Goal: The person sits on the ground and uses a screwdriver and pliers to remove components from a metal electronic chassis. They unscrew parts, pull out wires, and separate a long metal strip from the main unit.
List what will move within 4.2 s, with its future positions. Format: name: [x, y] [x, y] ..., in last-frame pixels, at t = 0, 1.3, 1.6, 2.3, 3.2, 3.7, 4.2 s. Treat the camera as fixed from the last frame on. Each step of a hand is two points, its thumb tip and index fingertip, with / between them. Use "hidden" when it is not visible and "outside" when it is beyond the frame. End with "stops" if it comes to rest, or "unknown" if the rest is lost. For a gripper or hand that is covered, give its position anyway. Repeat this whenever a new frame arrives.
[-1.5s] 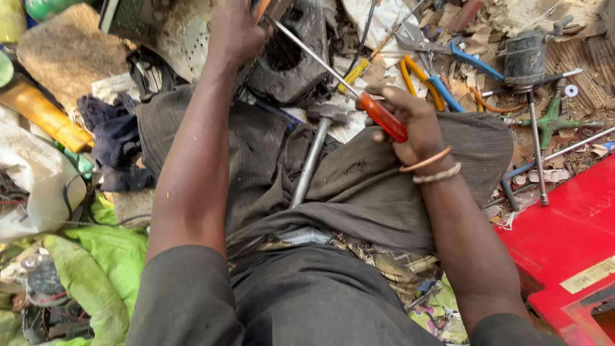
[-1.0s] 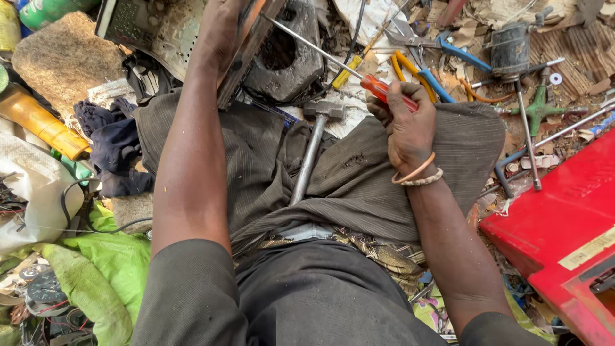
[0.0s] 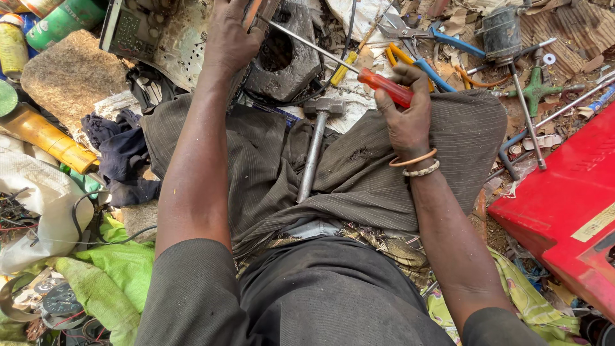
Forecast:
red-handled screwdriver: [348, 67] [366, 59] stops
long copper-colored metal strip: [253, 13] outside hidden hidden hidden outside hidden
left hand: [253, 31]/outside [256, 21]/[259, 15] [254, 15]/[259, 1] [252, 14]/[262, 2] [252, 12]/outside [255, 13]/outside [260, 12]/outside
right hand: [388, 89]/[391, 86] [416, 75]/[406, 84] [415, 73]/[405, 82] [413, 73]/[404, 81] [413, 74]/[405, 81] stops

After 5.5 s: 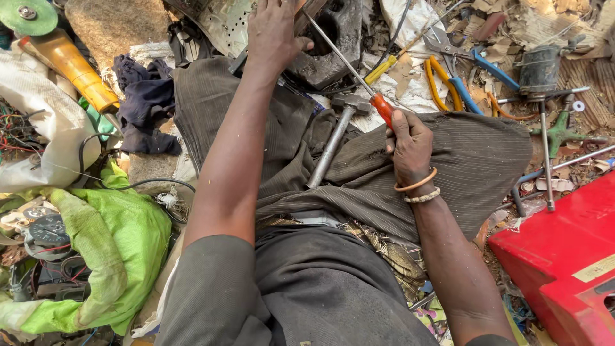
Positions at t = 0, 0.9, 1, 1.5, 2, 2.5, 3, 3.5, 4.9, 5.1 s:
red-handled screwdriver: [361, 82] [362, 82] [360, 85] [366, 80] [375, 78] [369, 84] [371, 84] [374, 82] [420, 67] [417, 64]
perforated metal electronic chassis: [229, 19] [235, 24] [232, 23] [232, 25] [230, 18] [227, 19] [233, 20] [236, 16] [244, 2] outside
long copper-colored metal strip: [302, 6] [298, 12] [298, 12] [296, 15] [298, 12] [297, 9] [302, 9] [305, 6] outside outside
left hand: [308, 45]/outside [297, 19]/[285, 16] [302, 18]/[285, 16] [305, 25]/[288, 10] [299, 31]/[287, 0] [291, 26]/outside [298, 27]/outside [301, 28]/outside [305, 6]/[307, 2] [304, 2]/[304, 3]
right hand: [397, 113]/[386, 113] [396, 108]/[384, 112] [397, 107]/[377, 118] [390, 105]/[394, 95] [406, 108]/[417, 102] [404, 104]/[404, 110] [409, 110]/[409, 112] [406, 109]/[414, 108] [463, 107]/[450, 110] [462, 108]/[449, 110]

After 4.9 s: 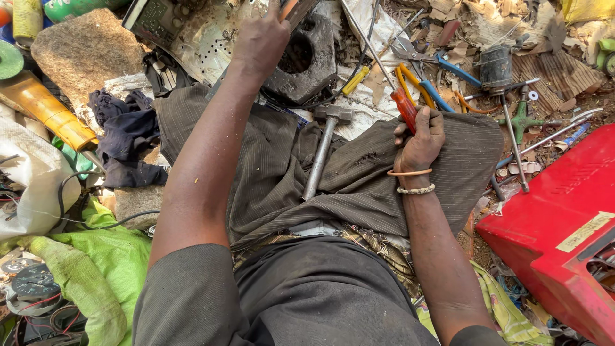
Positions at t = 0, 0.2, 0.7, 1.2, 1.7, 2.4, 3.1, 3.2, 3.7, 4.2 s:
perforated metal electronic chassis: [213, 31] [211, 28] [219, 5] outside outside outside outside [210, 1] [209, 31] [209, 31]
long copper-colored metal strip: [289, 9] [289, 5] [292, 6] outside outside outside [283, 4] [278, 9] [264, 43] [264, 43]
left hand: [272, 30]/[273, 26] [271, 26]/[271, 28] [276, 20]/[274, 23] [275, 15]/[275, 14] [271, 17]/[270, 21] [276, 15]/[275, 13] [278, 24]/[270, 25] [272, 30]/[266, 34] [265, 89]/[259, 71] outside
right hand: [429, 108]/[419, 111] [429, 108]/[418, 112] [422, 106]/[413, 109] [420, 101]/[412, 105] [416, 99]/[408, 102] [415, 96]/[409, 98] [411, 101]/[406, 101] [410, 104]/[406, 101] [405, 109]/[405, 104] [410, 109]/[409, 106]

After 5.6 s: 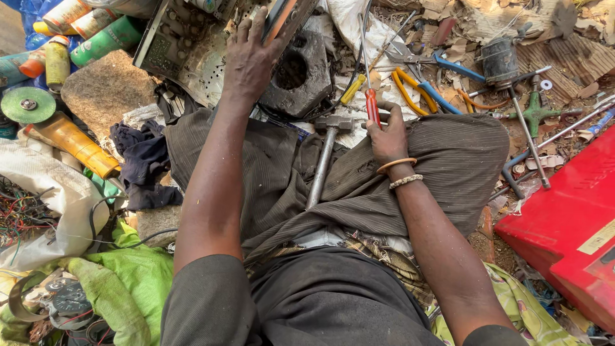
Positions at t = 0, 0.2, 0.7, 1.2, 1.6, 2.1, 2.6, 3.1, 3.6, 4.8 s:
perforated metal electronic chassis: [211, 40] [213, 44] [213, 49] [213, 49] [264, 31] [243, 38] [221, 36] [219, 43] [216, 44] [243, 38]
long copper-colored metal strip: [280, 21] [281, 22] [274, 39] [274, 39] [266, 25] [285, 49] [295, 42] [292, 59] [293, 57] [284, 49]
left hand: [267, 46]/[284, 31] [263, 50]/[280, 31] [370, 137]/[379, 127] [283, 65]/[275, 42] [240, 87]/[231, 95] [259, 96]/[249, 106] [260, 78]/[258, 78] [260, 59]/[261, 75] [259, 57]/[260, 70] [256, 63]/[265, 78]
right hand: [369, 123]/[380, 105] [364, 123]/[380, 103] [395, 116]/[364, 119] outside outside outside [347, 126]/[347, 118] [258, 70]/[279, 76] [261, 73]/[276, 75] [256, 89]/[274, 82]

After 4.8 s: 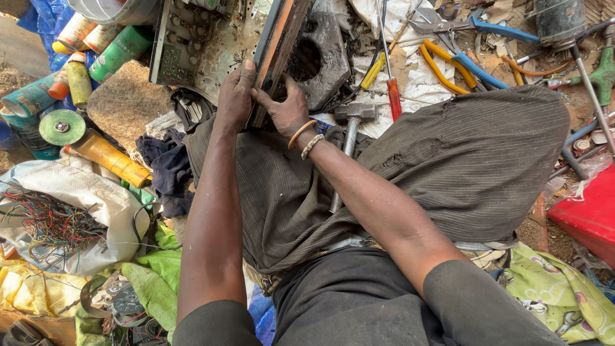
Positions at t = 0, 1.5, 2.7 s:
yellow-handled screwdriver: [389, 48] [389, 48] [347, 41]
perforated metal electronic chassis: [227, 40] [218, 69] [221, 85]
long copper-colored metal strip: [279, 34] [287, 41] [273, 57]
left hand: [247, 63]/[261, 76] [262, 57]/[279, 67] [261, 116]/[257, 88]
right hand: [251, 94]/[270, 79] [275, 87]/[286, 87] [380, 42]/[389, 24]

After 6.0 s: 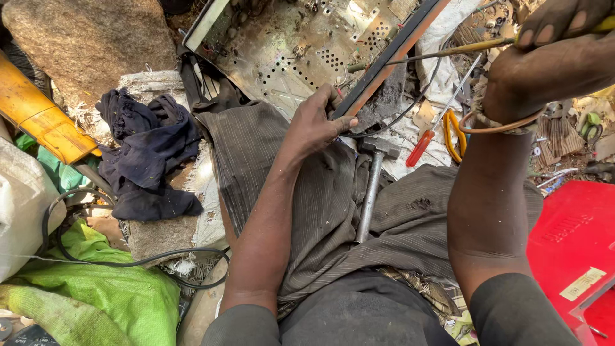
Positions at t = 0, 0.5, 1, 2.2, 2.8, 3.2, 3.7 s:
yellow-handled screwdriver: [504, 41] [475, 23] [443, 5] [471, 61] [478, 100] [428, 163] [467, 132]
perforated metal electronic chassis: [307, 43] [306, 38] [326, 27] [345, 26] [344, 40] [359, 27] [361, 12]
long copper-colored metal strip: [404, 52] [376, 88] [408, 62] [429, 51] [419, 63] [437, 49] [447, 54]
left hand: [358, 127]/[337, 108] [357, 129]/[335, 108] [370, 128]/[349, 112] [359, 57]/[333, 64] outside outside/[236, 19] [398, 57]/[373, 54]

